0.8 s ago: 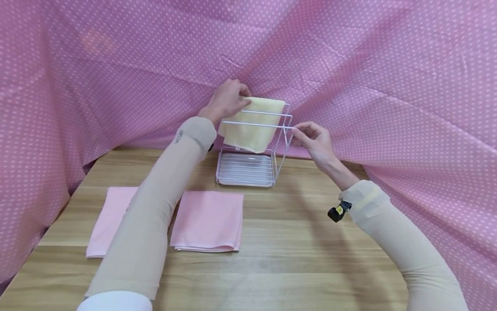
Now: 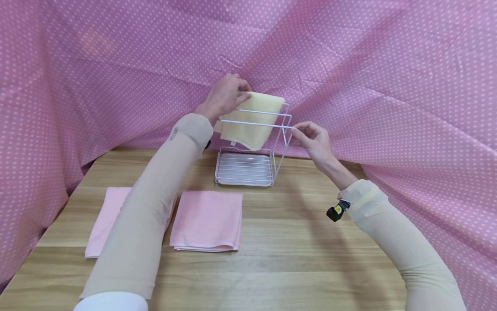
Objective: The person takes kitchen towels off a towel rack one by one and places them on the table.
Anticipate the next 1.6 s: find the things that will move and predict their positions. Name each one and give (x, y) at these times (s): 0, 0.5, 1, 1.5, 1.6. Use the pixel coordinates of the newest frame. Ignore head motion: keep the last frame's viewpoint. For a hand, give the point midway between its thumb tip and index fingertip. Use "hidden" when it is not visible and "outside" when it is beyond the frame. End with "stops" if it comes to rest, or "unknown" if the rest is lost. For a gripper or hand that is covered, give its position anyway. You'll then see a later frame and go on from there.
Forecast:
folded pale yellow towel: (251, 119) (251, 114) (253, 109) (255, 97) (255, 94)
left hand: (247, 95) (246, 89) (247, 82) (247, 70) (247, 68)

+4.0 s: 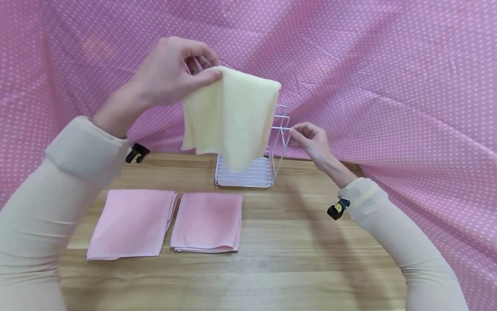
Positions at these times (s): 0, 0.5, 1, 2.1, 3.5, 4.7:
folded pale yellow towel: (232, 115) (238, 142) (252, 173) (278, 225) (279, 241) (275, 229)
left hand: (216, 74) (222, 104) (238, 140) (269, 201) (276, 209) (266, 197)

